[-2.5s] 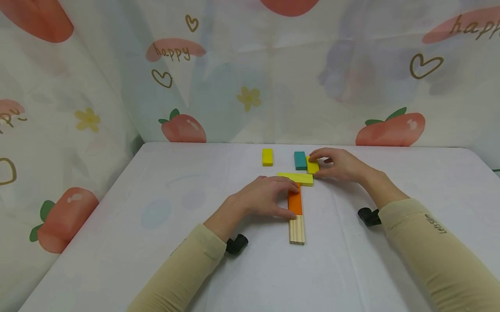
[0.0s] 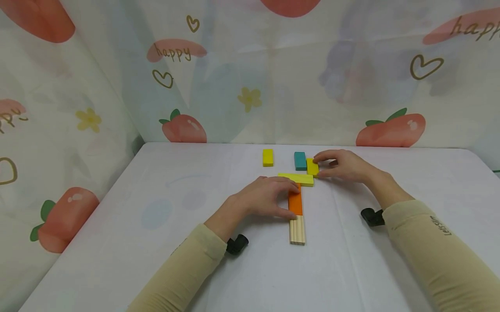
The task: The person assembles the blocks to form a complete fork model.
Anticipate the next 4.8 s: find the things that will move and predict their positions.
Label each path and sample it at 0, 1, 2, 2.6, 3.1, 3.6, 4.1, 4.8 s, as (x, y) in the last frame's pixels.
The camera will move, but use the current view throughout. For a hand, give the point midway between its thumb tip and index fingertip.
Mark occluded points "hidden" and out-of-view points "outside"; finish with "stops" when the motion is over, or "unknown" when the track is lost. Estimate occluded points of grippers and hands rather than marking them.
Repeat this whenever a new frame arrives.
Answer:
right hand: (323, 168) (322, 169) (321, 166) (320, 159) (315, 159) (308, 158) (304, 161) (304, 162)

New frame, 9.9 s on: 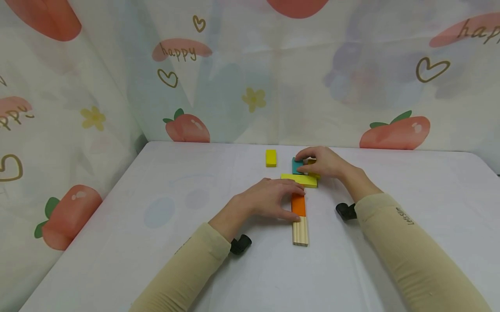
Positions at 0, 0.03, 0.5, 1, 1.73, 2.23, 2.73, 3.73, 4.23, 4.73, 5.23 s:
left hand: (310, 207) (310, 207) (310, 207) (310, 207) (311, 207) (311, 207) (311, 207) (302, 192) (292, 180) (287, 173) (285, 166)
right hand: (304, 165) (304, 165) (304, 165) (303, 166) (304, 166) (304, 167) (306, 165) (313, 165) (316, 168) (314, 174) (309, 180)

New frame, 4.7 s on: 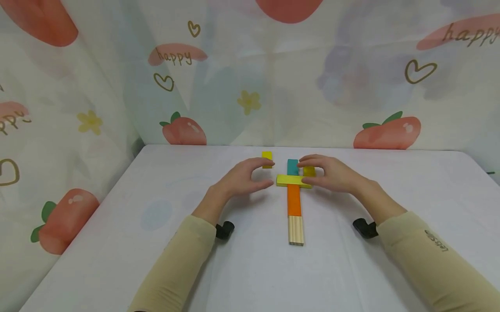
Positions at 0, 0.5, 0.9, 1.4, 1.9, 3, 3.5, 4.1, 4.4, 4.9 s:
left hand: (282, 174) (280, 167) (278, 162) stops
right hand: (308, 174) (304, 180) (301, 183) stops

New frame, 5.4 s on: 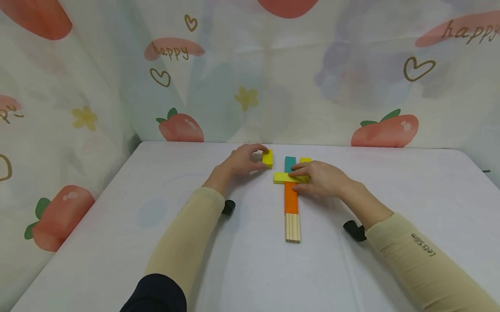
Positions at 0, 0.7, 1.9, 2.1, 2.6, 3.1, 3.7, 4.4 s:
left hand: (276, 159) (279, 161) (282, 167) (282, 167) (282, 167) (282, 168) (279, 167) (278, 165)

